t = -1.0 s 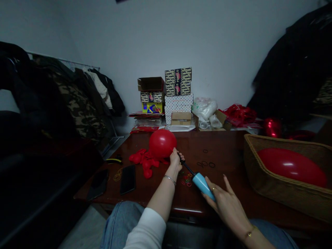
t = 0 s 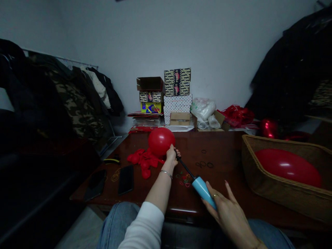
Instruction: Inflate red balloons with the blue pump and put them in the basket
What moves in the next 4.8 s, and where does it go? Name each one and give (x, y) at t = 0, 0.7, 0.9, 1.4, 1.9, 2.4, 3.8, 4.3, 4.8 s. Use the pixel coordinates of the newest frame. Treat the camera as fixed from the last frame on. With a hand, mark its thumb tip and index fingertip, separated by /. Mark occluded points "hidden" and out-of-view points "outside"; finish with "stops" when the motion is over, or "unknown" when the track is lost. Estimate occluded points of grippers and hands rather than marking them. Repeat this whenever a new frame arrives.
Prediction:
blue hand pump: (203, 192) (191, 174) (196, 182) (200, 187) (191, 176) (206, 196) (206, 197) (194, 178) (193, 178)
left hand: (172, 144)/(174, 148) (176, 148)/(178, 152) (174, 147)/(176, 152) (172, 146)/(175, 151) (175, 149)/(178, 153) (172, 147)/(175, 151) (172, 148)/(175, 152) (177, 150)/(180, 155) (178, 151)/(181, 157)
right hand: (206, 199)/(204, 183) (193, 180)/(194, 169) (200, 190)/(198, 176) (205, 196)/(202, 183) (193, 181)/(193, 170) (210, 206)/(207, 189) (210, 208)/(207, 190) (197, 184)/(196, 173) (195, 184)/(196, 172)

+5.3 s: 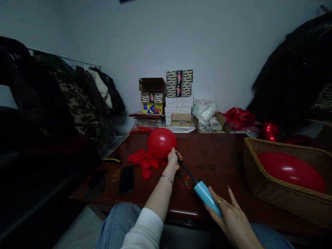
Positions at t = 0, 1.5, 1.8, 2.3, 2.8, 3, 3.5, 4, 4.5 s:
red balloon: (162, 143) (165, 144) (166, 144) (168, 144) (164, 144) (165, 144) (167, 143) (165, 144) (172, 144)
blue hand pump: (205, 196) (211, 199) (201, 185) (199, 184) (212, 199) (204, 189) (198, 183) (217, 204) (203, 180)
left hand: (174, 147)/(176, 152) (176, 147)/(178, 152) (178, 149)/(181, 154) (179, 150)/(182, 155) (175, 148)/(178, 152) (175, 147)/(178, 152) (178, 150)/(181, 154) (178, 147)/(180, 153) (182, 150)/(185, 155)
right hand: (209, 206)/(207, 188) (213, 210)/(211, 192) (203, 190)/(202, 177) (200, 190)/(200, 176) (213, 208)/(211, 190) (205, 194)/(203, 181) (199, 187)/(199, 175) (216, 214)/(212, 197) (199, 183)/(199, 174)

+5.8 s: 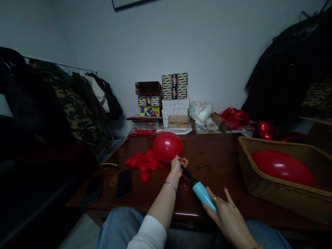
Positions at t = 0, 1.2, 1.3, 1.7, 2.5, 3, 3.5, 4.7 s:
red balloon: (167, 147) (170, 147) (170, 147) (171, 148) (176, 149) (180, 146) (191, 156) (184, 163)
blue hand pump: (203, 196) (224, 172) (224, 172) (223, 181) stops
left hand: (178, 156)/(180, 158) (174, 161)/(173, 166) (174, 161)/(174, 167) (176, 162)/(175, 168) (179, 161)/(178, 168) (180, 162)/(177, 171) (180, 164)/(173, 168) (174, 160)/(175, 157)
right hand: (207, 203)/(206, 188) (224, 175)/(230, 176) (224, 175)/(231, 176) (215, 172)/(222, 165) (188, 169)/(186, 153) (181, 170)/(181, 149) (179, 167)/(182, 147) (176, 167)/(179, 148)

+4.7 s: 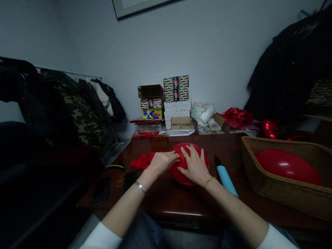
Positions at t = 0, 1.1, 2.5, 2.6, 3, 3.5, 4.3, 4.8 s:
red balloon: (188, 164) (177, 156) (175, 176) stops
left hand: (178, 161)/(179, 158) (176, 160)/(179, 156) (173, 164)/(174, 161) (174, 165)/(175, 160) (173, 163)/(173, 159) (172, 164)/(172, 160) stops
right hand: (180, 167)/(182, 149) (185, 163)/(182, 150) (175, 182)/(175, 154) (176, 182)/(175, 153) (173, 181)/(175, 153) unknown

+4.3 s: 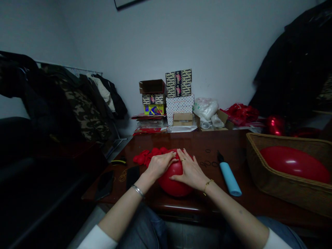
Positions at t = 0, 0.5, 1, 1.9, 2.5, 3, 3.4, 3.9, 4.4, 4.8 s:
red balloon: (176, 174) (176, 173) (176, 172) (178, 170) (178, 171) (179, 171) (179, 171) (176, 172) (167, 171) (168, 168)
left hand: (174, 161)/(175, 156) (176, 162)/(177, 156) (175, 162)/(177, 156) (176, 164)/(177, 157) (176, 165)/(177, 160) (176, 164)/(179, 160) (176, 165)/(178, 161) (171, 159)/(172, 155) (163, 158)/(163, 154) (160, 159)/(160, 155)
right hand: (171, 179)/(177, 150) (174, 181)/(177, 149) (172, 181)/(178, 149) (176, 181)/(178, 151) (176, 179)/(178, 151) (177, 179)/(178, 152) (175, 180)/(177, 152) (181, 167)/(183, 148) (200, 174)/(197, 170) (195, 175)/(191, 172)

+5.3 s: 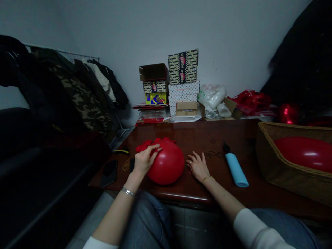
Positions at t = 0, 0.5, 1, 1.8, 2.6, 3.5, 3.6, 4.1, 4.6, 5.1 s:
red balloon: (166, 163) (166, 163) (166, 163) (166, 167) (167, 167) (168, 169) (168, 169) (169, 166) (171, 165) (172, 164)
small rubber band: hidden hidden (189, 163) (166, 150) (164, 151) (165, 150) (166, 150) hidden hidden hidden
left hand: (159, 152)/(158, 147) (157, 153)/(157, 148) (158, 153)/(158, 148) (161, 154)/(162, 149) (161, 155)/(164, 151) (165, 158)/(168, 155) (165, 158)/(168, 154) (165, 156)/(167, 150) (168, 154)/(171, 150) (170, 155)/(171, 152)
right hand: (189, 165)/(186, 162) (187, 165)/(185, 166) (191, 160)/(188, 161) (170, 150)/(166, 147) (168, 152)/(162, 146) (166, 149)/(164, 142) (166, 149)/(168, 135) (172, 158)/(175, 143) (167, 161)/(167, 146) (166, 161)/(166, 154)

